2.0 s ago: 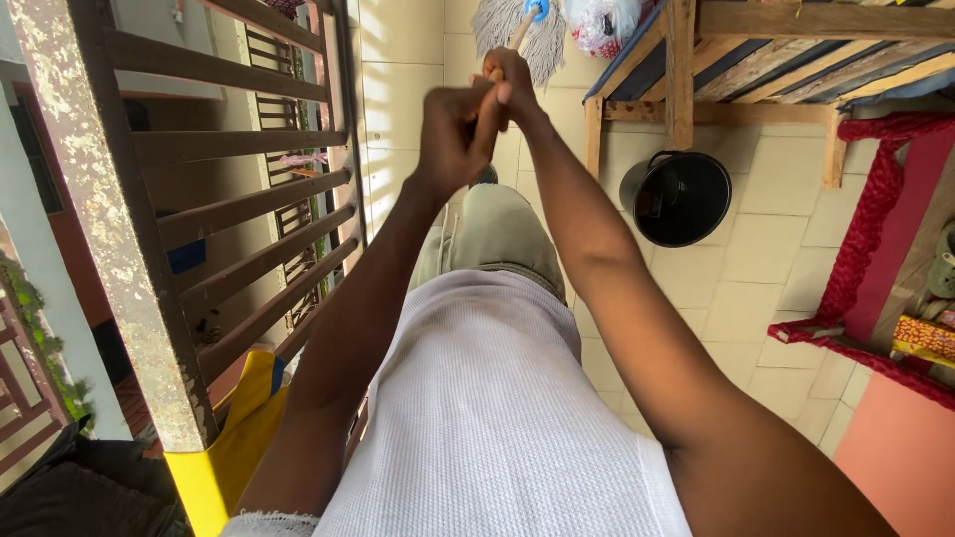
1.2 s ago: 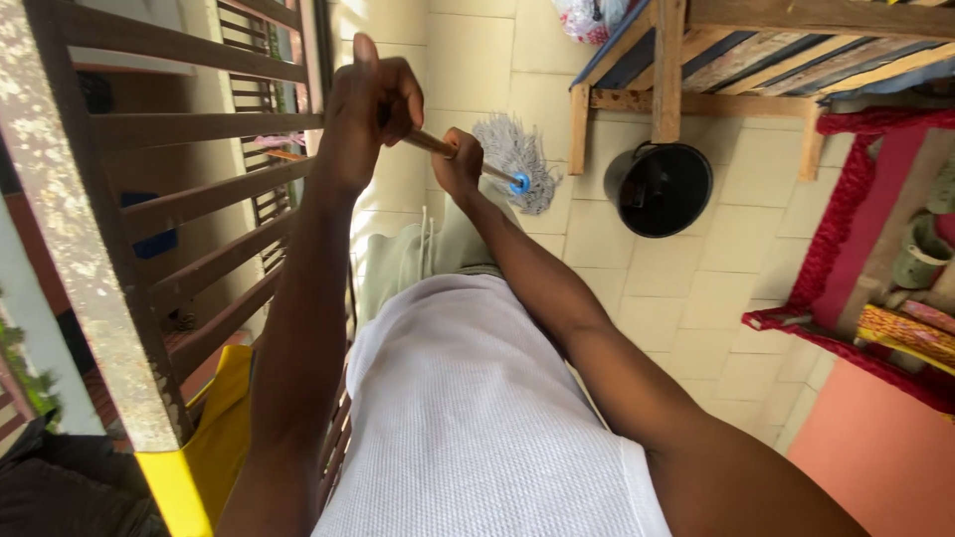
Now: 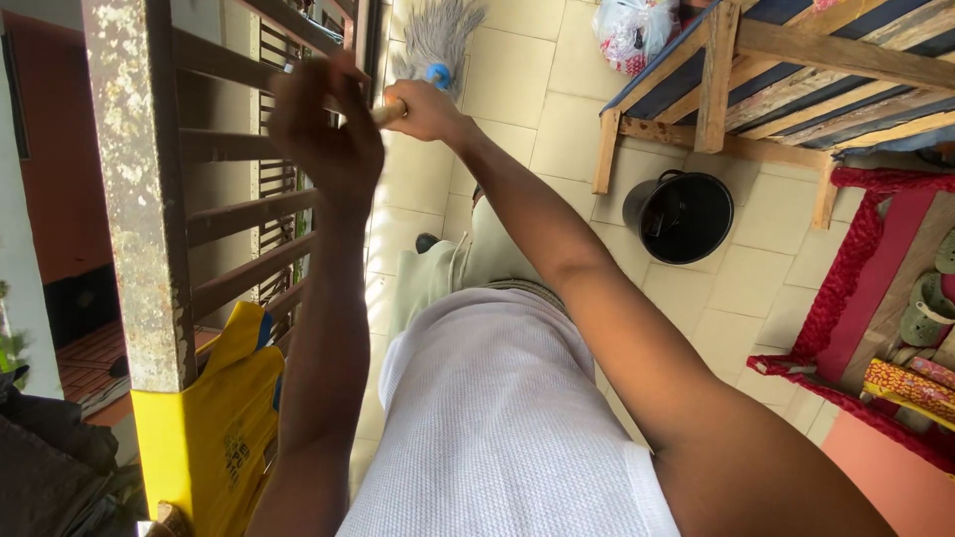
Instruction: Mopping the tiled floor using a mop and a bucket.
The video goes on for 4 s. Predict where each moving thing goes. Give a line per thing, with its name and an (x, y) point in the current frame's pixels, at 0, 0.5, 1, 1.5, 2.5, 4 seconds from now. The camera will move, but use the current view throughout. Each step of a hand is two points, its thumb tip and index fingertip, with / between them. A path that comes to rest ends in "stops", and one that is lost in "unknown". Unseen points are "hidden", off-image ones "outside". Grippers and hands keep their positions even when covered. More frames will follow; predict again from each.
string mop with wooden handle: (436, 78) (494, 167) (481, 200) (364, 168) (509, 278) (474, 287)
left hand: (341, 61)/(357, 76) (230, 117)/(270, 134) (159, 130)/(255, 160) (115, 213)/(216, 228) (204, 199)/(256, 223) (122, 323)/(185, 309)
right hand: (382, 119)/(391, 109) (400, 173)/(409, 165) (386, 179)/(396, 168) (312, 179)/(322, 176) (394, 246)/(402, 245) (347, 284)/(362, 273)

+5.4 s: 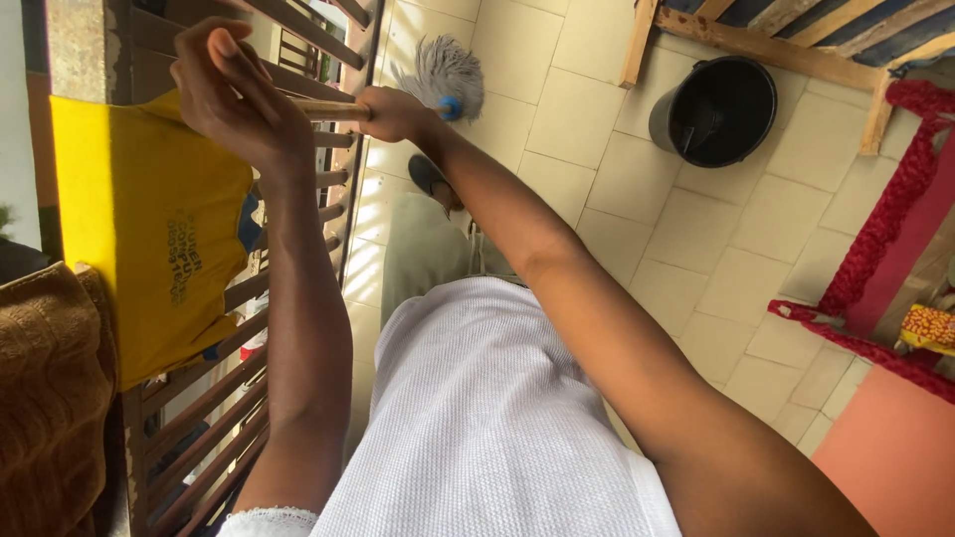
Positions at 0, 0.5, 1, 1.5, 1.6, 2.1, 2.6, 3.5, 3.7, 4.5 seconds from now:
string mop with wooden handle: (448, 106) (548, 166) (491, 158) (355, 89) (364, 98) (499, 122) (553, 163) (422, 113) (459, 135) (494, 172)
left hand: (216, 41)/(248, 35) (220, 108)/(289, 87) (168, 62)/(279, 94) (256, 54)/(264, 76) (236, 43)/(237, 67) (220, 20)/(241, 45) (267, 14)/(340, 61) (191, 40)/(196, 63) (164, 31)/(173, 58) outside/(308, 50)
right hand: (357, 129)/(363, 122) (411, 158)/(429, 154) (386, 120)/(401, 131) (327, 109)/(332, 108) (319, 115)/(325, 111) (402, 126)/(405, 129) (437, 137)/(452, 138) (330, 139)/(343, 144) (353, 149)/(358, 150) (395, 122)/(405, 134)

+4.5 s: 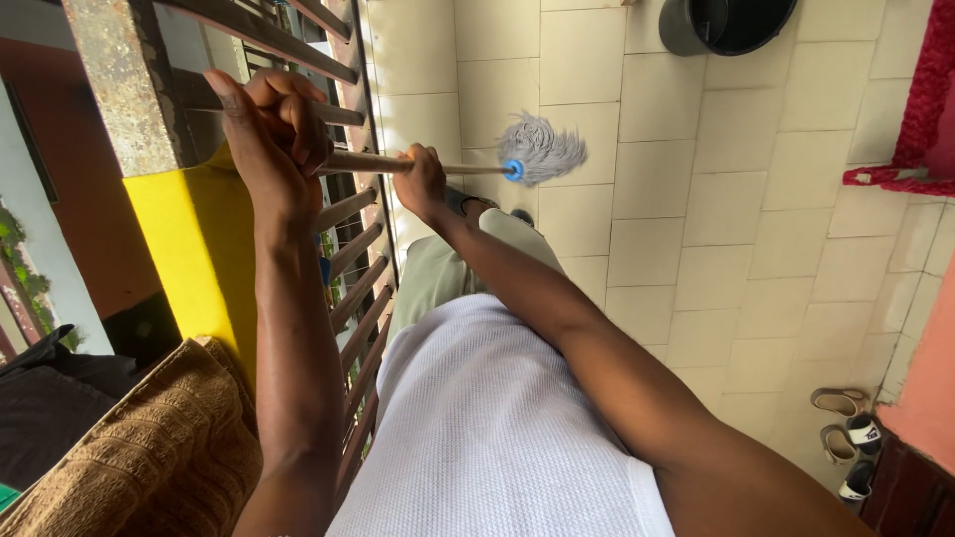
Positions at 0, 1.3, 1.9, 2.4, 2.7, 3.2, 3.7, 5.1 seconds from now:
string mop with wooden handle: (507, 170) (395, 103) outside (580, 63) (581, 41) outside outside (532, 137)
left hand: (208, 84)/(312, 111) (97, 120)/(200, 132) outside/(410, 6) outside outside outside outside (469, 165)/(466, 176)
right hand: (395, 153)/(408, 161) (339, 170)/(343, 159) (441, 36)/(457, 37) (466, 46)/(482, 58) (483, 14)/(493, 42) outside outside (459, 142)/(467, 142)

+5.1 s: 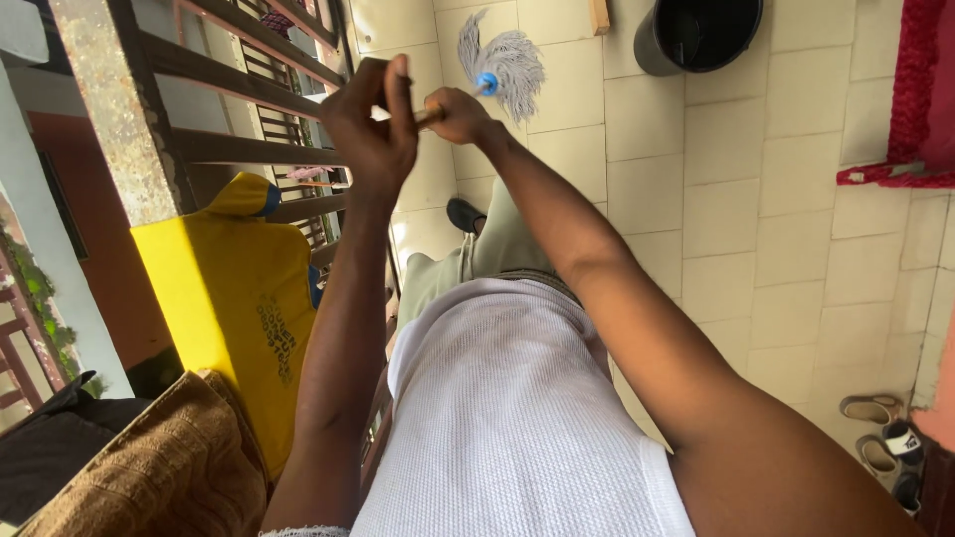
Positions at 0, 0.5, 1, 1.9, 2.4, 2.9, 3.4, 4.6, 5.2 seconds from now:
string mop with wooden handle: (485, 85) (574, 196) (545, 195) (515, 163) (554, 201) (436, 143) (410, 128) (528, 142) (456, 40)
left hand: (401, 58)/(406, 85) (310, 126)/(358, 142) (294, 78)/(379, 107) (308, 59)/(325, 72) (293, 61)/(363, 79) (242, 65)/(321, 82) (272, 92)/(284, 106) (347, 24)/(431, 70) (469, 17)/(485, 58)
right hand: (429, 121)/(436, 122) (445, 194)/(458, 197) (434, 163)/(439, 175) (423, 164)/(429, 171) (450, 183)/(454, 178) (363, 150)/(372, 155) (365, 193)/(376, 184) (442, 126)/(459, 146) (421, 99)/(427, 108)

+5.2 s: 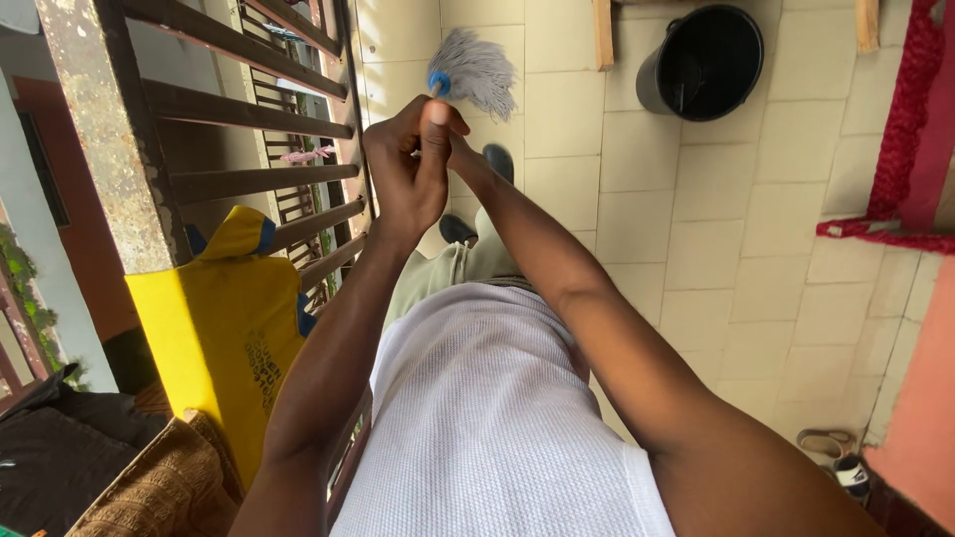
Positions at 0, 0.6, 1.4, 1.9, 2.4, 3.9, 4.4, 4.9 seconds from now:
string mop with wooden handle: (439, 85) (514, 31) (576, 90) (527, 19) outside outside outside outside
left hand: (439, 102)/(458, 132) (311, 41)/(334, 73) outside outside outside outside outside outside
right hand: (404, 125)/(410, 134) (424, 110)/(432, 108) (460, 95)/(476, 106) (445, 50)/(454, 61) (411, 43)/(418, 48) outside outside/(428, 4) (441, 22)/(454, 26)

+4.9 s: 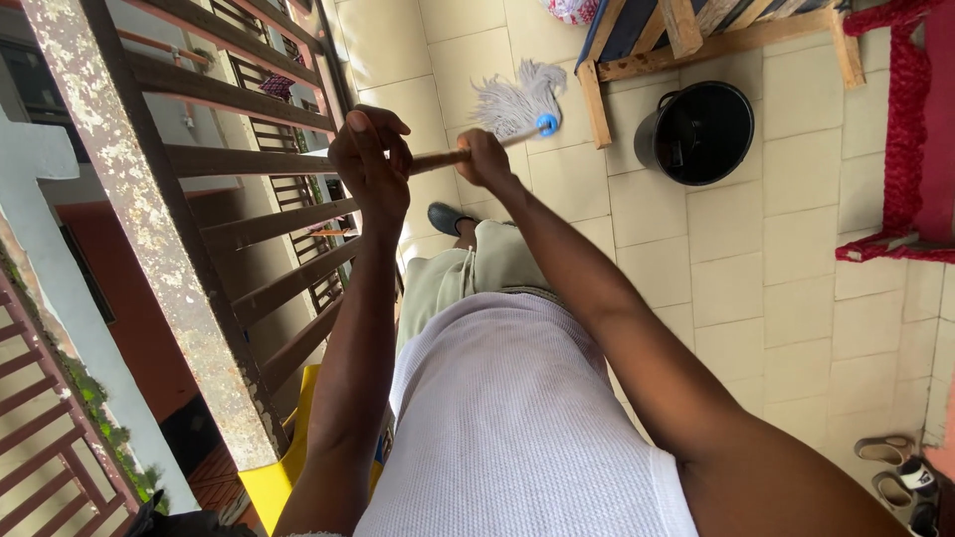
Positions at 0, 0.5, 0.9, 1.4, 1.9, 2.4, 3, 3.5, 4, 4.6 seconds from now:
string mop with wooden handle: (537, 128) (485, 148) (399, 146) (485, 150) (558, 218) (531, 166) (519, 194) (594, 250) (577, 230) (455, 242)
left hand: (348, 120)/(398, 133) (264, 107)/(349, 139) (304, 112)/(357, 141) (206, 156)/(252, 166) (279, 132)/(348, 142) (380, 139)/(456, 152) (323, 228)/(337, 221) (288, 249)/(343, 232) (447, 211)/(469, 226) (419, 295)/(426, 314)
right hand: (453, 155)/(466, 158) (409, 162)/(420, 167) (358, 183)/(362, 173) (392, 188)/(395, 188) (437, 206)/(446, 205) (445, 158)/(452, 163) (417, 216)/(425, 213) (451, 242)/(457, 237) (466, 199)/(478, 207) (402, 260)/(408, 255)

